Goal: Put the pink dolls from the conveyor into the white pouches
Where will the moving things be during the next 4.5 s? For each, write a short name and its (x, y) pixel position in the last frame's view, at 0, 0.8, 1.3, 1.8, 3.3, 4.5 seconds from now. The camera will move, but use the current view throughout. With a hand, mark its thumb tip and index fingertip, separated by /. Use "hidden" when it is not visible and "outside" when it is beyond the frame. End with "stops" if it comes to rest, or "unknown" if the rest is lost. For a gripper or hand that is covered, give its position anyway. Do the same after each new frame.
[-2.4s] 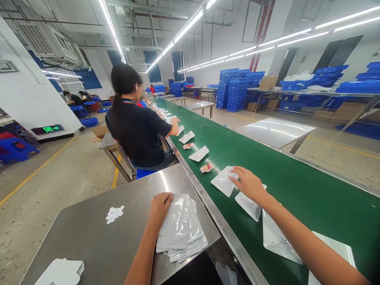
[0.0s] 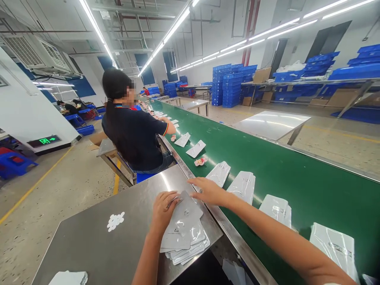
white pouch: (185, 211) (187, 200) (201, 205) (212, 193) (226, 171) (226, 171)
white pouch: hidden hidden (172, 223) (172, 223) (173, 193) (199, 217)
pink doll: (201, 161) (201, 167) (202, 190) hidden hidden hidden
pink doll: (173, 138) (173, 138) (173, 138) (173, 138) (187, 151) (195, 209)
left hand: (177, 199)/(179, 195) (189, 198)/(189, 198) (205, 201)/(202, 197) (195, 198)/(195, 185) (176, 198)/(177, 201) (207, 213)/(201, 203)
right hand: (194, 190)/(189, 184) (202, 160)/(204, 164) (198, 183)/(201, 188) (211, 182)/(214, 187) (188, 150)/(191, 149) (200, 189)/(201, 195)

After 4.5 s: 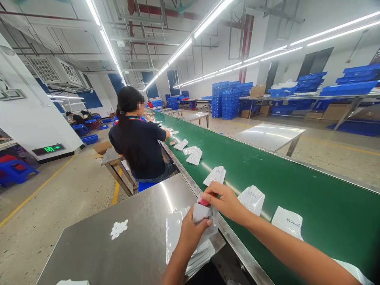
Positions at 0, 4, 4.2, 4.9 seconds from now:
white pouch: hidden (217, 168) (204, 179) (193, 197)
left hand: (210, 219)/(205, 209) (158, 192)/(154, 180) (200, 205)/(189, 185) (186, 199)/(186, 199)
right hand: (204, 194)/(205, 200) (204, 176)/(207, 174) (203, 180)/(205, 184) (188, 174)/(190, 178)

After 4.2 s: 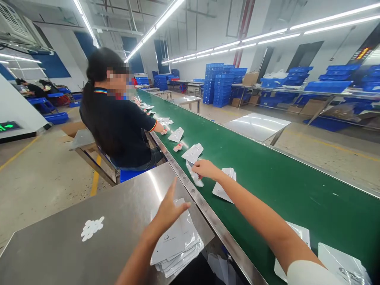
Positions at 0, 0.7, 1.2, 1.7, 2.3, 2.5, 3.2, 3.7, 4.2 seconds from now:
white pouch: (195, 174) (181, 197) (174, 186) (204, 214) (229, 201) (242, 200) (268, 207) stops
white pouch: hidden hidden hidden hidden (174, 231) (174, 231) (165, 209) (160, 195) (165, 193)
pink doll: (178, 147) (178, 147) (174, 152) (211, 205) hidden hidden hidden hidden hidden
pink doll: hidden hidden hidden (175, 143) (175, 143) (175, 143) (175, 143) (181, 149) (162, 163)
left hand: (188, 200)/(177, 177) (173, 193)/(173, 191) (174, 194)/(174, 196) (198, 212)/(194, 205) (185, 208)/(182, 191) (163, 212)/(158, 202) (155, 194)/(149, 183) (161, 193)/(162, 191) (175, 194)/(172, 195)
right hand: (192, 171)/(194, 176) (175, 165)/(178, 169) (175, 149)/(176, 152) (193, 192)/(194, 194) (227, 186)/(231, 193) (239, 183)/(243, 187) (165, 189)/(167, 189) (181, 148)/(183, 149) (169, 153)/(170, 159)

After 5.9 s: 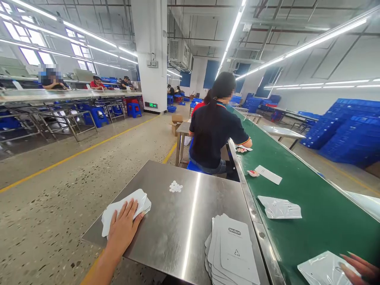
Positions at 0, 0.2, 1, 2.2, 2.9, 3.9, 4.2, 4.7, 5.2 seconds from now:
white pouch: (126, 209) (127, 209) (155, 239) (185, 230) (201, 233) (247, 241) (266, 246) (317, 280) outside
pink doll: (253, 173) (253, 173) (253, 173) (253, 173) (253, 173) (290, 251) (306, 250) outside hidden
left hand: (140, 215)/(137, 203) (141, 212)/(142, 199) (152, 227)/(154, 226) (190, 234)/(185, 238) (205, 241)/(201, 237) (246, 250)/(235, 245) (260, 255)/(245, 248) outside/(288, 265) outside/(325, 275)

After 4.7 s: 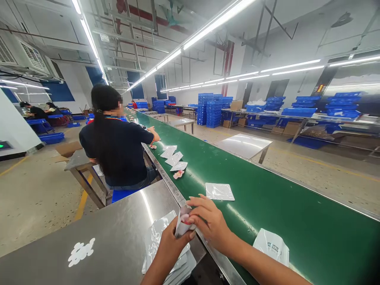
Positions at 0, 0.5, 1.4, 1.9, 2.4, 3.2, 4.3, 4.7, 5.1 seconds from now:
white pouch: (184, 222) (246, 224) outside hidden hidden hidden hidden hidden hidden
white pouch: (219, 192) (219, 192) (212, 208) (192, 216) (209, 225) (233, 227) (211, 184) stops
white pouch: (179, 166) (179, 166) (179, 166) (179, 166) (179, 166) (179, 166) (214, 218) (184, 207) (162, 208)
pink doll: (178, 174) (178, 174) (178, 174) (194, 194) (209, 209) hidden hidden hidden hidden
pink doll: hidden hidden hidden (170, 162) (170, 162) (170, 162) (170, 162) (170, 162) (167, 170)
left hand: (193, 230)/(191, 218) (212, 220)/(208, 203) (209, 217)/(201, 202) (184, 211)/(185, 209) (206, 230)/(203, 224) (228, 237)/(230, 231) (205, 231)/(196, 201) (188, 208)/(189, 201) (159, 198)/(158, 198)
right hand: (191, 218)/(189, 219) (239, 208)/(243, 211) (202, 195)/(200, 202) (192, 189)/(195, 192) (211, 196)/(212, 203) (229, 238)/(226, 238) (205, 207)/(208, 212) (189, 196)/(189, 192) (166, 172)/(168, 176)

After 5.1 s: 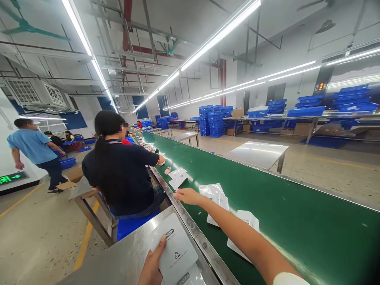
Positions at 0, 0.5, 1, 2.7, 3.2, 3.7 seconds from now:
white pouch: (174, 249) (171, 244) (206, 273) hidden hidden hidden
white pouch: hidden hidden hidden (201, 263) (184, 268) (173, 250)
pink doll: (167, 170) (167, 170) (167, 170) (167, 170) (186, 190) (177, 194)
left hand: (170, 236)/(169, 234) (176, 243)/(175, 245) (213, 270)/(208, 256) (201, 255)/(198, 248) (181, 249)/(183, 254) (178, 246)/(175, 251)
right hand: (176, 198)/(178, 202) (174, 203)/(178, 199) (204, 265)/(204, 259) (200, 253)/(201, 234) (185, 190)/(186, 195) (177, 186)/(180, 188)

